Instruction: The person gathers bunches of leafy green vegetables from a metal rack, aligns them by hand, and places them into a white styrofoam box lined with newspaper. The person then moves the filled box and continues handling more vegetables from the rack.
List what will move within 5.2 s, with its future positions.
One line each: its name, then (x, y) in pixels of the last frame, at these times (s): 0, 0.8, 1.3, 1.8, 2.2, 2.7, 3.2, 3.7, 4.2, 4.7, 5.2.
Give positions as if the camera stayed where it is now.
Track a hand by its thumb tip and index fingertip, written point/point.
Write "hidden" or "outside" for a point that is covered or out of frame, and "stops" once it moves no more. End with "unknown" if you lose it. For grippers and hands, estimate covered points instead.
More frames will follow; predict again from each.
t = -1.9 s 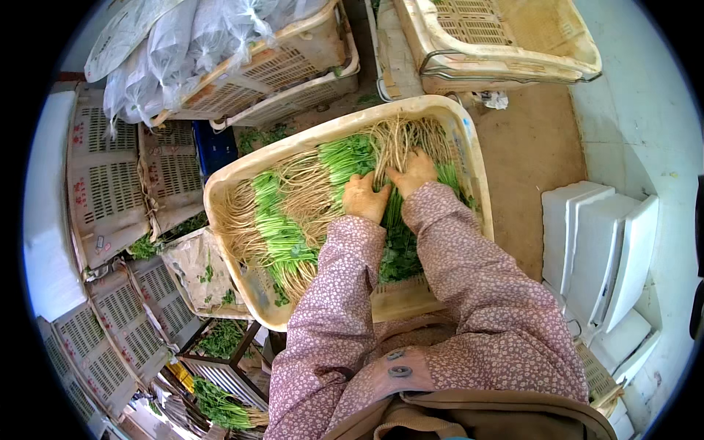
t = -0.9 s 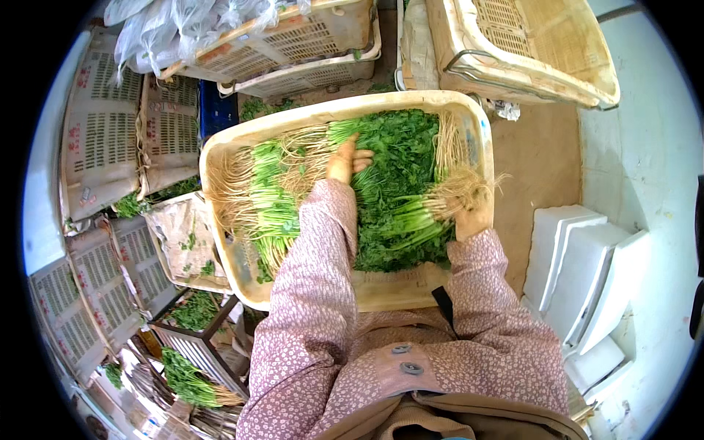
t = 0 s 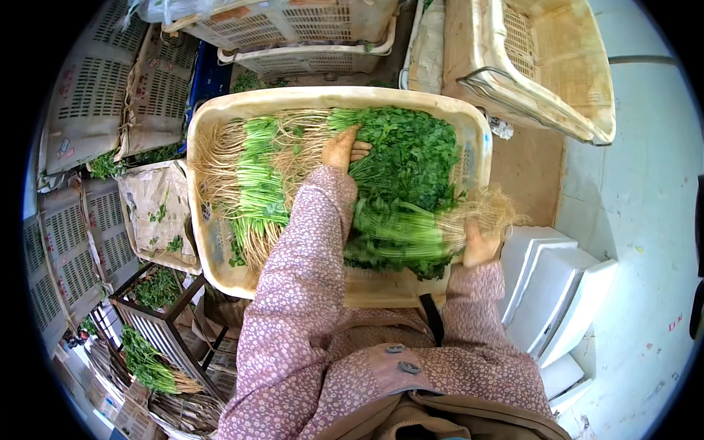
large bunch of cilantro with roots: (412, 231) (421, 275) (321, 259) (218, 329) (174, 406) (190, 306) (184, 320) (178, 345) (165, 345) (174, 337) (175, 312)
left hand: (353, 127)/(359, 126) (453, 208)/(462, 212) (239, 278)/(257, 257) (165, 382)/(161, 361) (137, 413)/(138, 387) (171, 354)/(178, 348) (184, 372)/(194, 359) (173, 386)/(181, 370) (159, 371)/(156, 373) (164, 371)/(169, 355) (158, 349)/(166, 347)
right hand: (469, 215)/(488, 199) (442, 241)/(458, 216) (281, 351)/(268, 334) (195, 377)/(194, 361) (127, 425)/(133, 423) (125, 263)/(136, 267) (134, 308)/(141, 296) (150, 360)/(147, 344) (132, 351)/(133, 342) (125, 329)/(126, 321) (130, 301)/(134, 275)

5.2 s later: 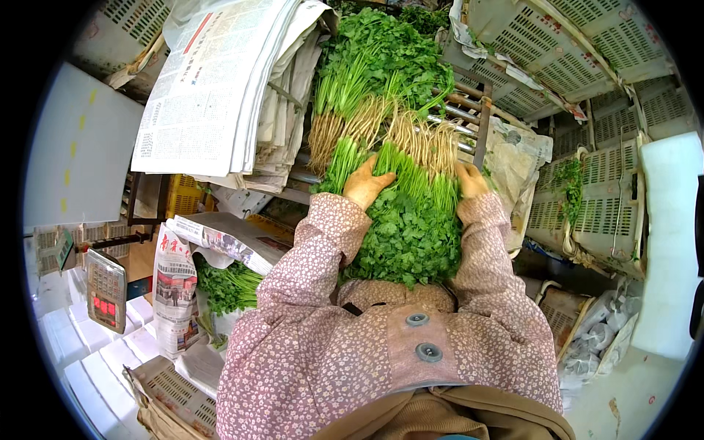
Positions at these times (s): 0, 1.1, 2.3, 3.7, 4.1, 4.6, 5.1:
large bunch of cilantro with roots: (407, 196) (416, 180) (409, 177) (389, 179) stops
small handful of cilantro: hidden hidden (416, 199) (569, 176) (421, 158) (415, 168) (415, 167)
left hand: (396, 175)/(371, 154) (399, 192)/(376, 158) (394, 198)/(394, 165) (439, 191)/(448, 172) (399, 172)/(425, 185) (406, 201)/(418, 205) (413, 207)/(418, 212)
right hand: (454, 164)/(461, 165) (423, 175)/(426, 160) (421, 166)/(419, 159) (608, 154)/(603, 137) (411, 199)/(412, 172) (450, 183)/(441, 186) (445, 193)/(441, 183)

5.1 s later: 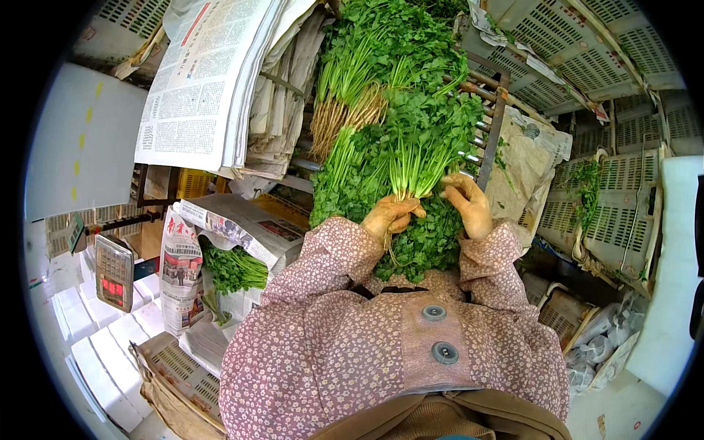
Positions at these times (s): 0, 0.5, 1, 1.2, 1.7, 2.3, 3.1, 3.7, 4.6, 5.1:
large bunch of cilantro with roots: (372, 187) (372, 187) (372, 187) (372, 187) (372, 187) (401, 190) (411, 188) (413, 194) (417, 195) (419, 191)
small handful of cilantro: (418, 159) (419, 167) (462, 164) (453, 178) (472, 181) (469, 218) hidden hidden hidden hidden
left hand: (414, 201)/(419, 207) (407, 199)/(421, 204) (415, 209)/(412, 196) (403, 210)/(408, 193) (428, 199)/(427, 184) (354, 158)/(326, 154) (383, 171)/(364, 158) (391, 182)/(368, 148) (402, 177)/(397, 163) (394, 167)/(398, 166)
right hand: (448, 189)/(446, 178) (472, 162)/(470, 157) (445, 218)/(441, 177) (443, 227)/(440, 198) (434, 199)/(426, 163) (471, 160)/(481, 155) (432, 154)/(438, 151) (427, 153)/(435, 150) (434, 163)/(428, 140) (432, 159)/(425, 136)

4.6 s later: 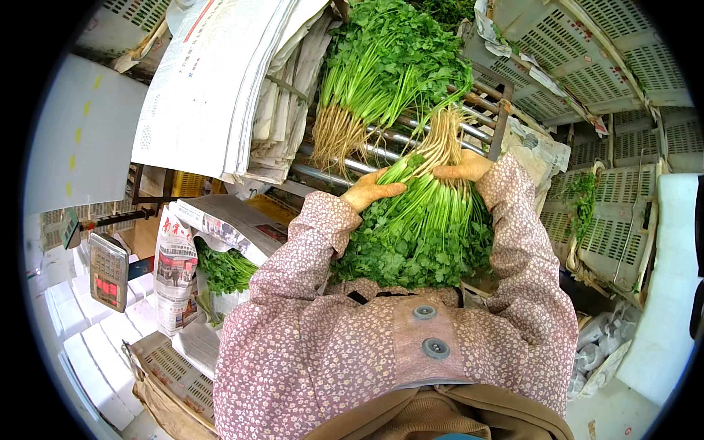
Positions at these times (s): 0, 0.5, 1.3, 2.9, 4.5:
large bunch of cilantro with roots: (420, 207) (423, 204) (420, 208) (410, 147) (402, 165)
left hand: (404, 186)/(398, 171) (397, 176)/(400, 174) (414, 158)/(407, 141) (381, 168)/(400, 177) (397, 205)/(410, 207)
right hand: (437, 174)/(432, 149) (435, 170)/(429, 146) (425, 170)/(424, 152) (392, 186)/(387, 179) (398, 213)/(404, 211)

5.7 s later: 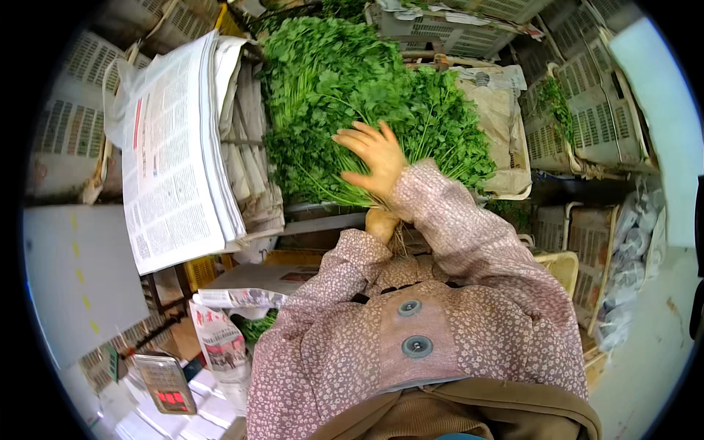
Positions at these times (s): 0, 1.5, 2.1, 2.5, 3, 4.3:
large bunch of cilantro with roots: (385, 154) (384, 164) (411, 155) (413, 173) (409, 171) (404, 168)
left hand: (393, 201)/(396, 190) (406, 215)/(425, 228) (362, 170)/(367, 169) (390, 181)/(342, 181) (345, 171)/(355, 178) (376, 176)/(349, 181)
right hand: (349, 173)/(343, 137) (390, 210)/(381, 224) (413, 217)/(414, 229) (397, 230)/(384, 235) (423, 177)/(446, 173) (433, 166)/(454, 154)

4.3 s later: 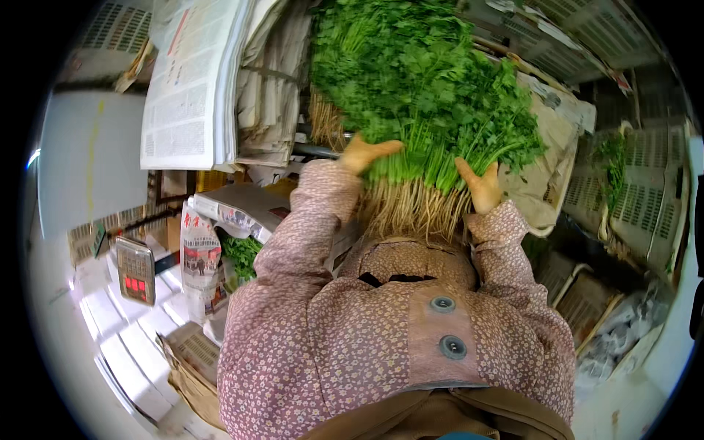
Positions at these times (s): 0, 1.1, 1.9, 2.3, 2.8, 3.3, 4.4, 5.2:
large bunch of cilantro with roots: (429, 152) (237, 218) (279, 268) (272, 276) (261, 275) stops
long cilantro sprig: hidden hidden hidden hidden hidden hidden (258, 241) (365, 58)
left hand: (400, 147)/(374, 140) (256, 293)/(250, 263) (285, 282)/(285, 280) (280, 290)/(278, 289) (248, 270)/(248, 264) (309, 258)/(309, 244) (278, 279)/(278, 270) (240, 261)/(244, 256)
right hand: (460, 163)/(490, 162) (283, 268)/(287, 223) (276, 273)/(271, 243) (269, 271)/(271, 256) (254, 250)/(246, 247) (268, 249)/(258, 245) (283, 256)/(289, 253) (395, 133)/(384, 133)

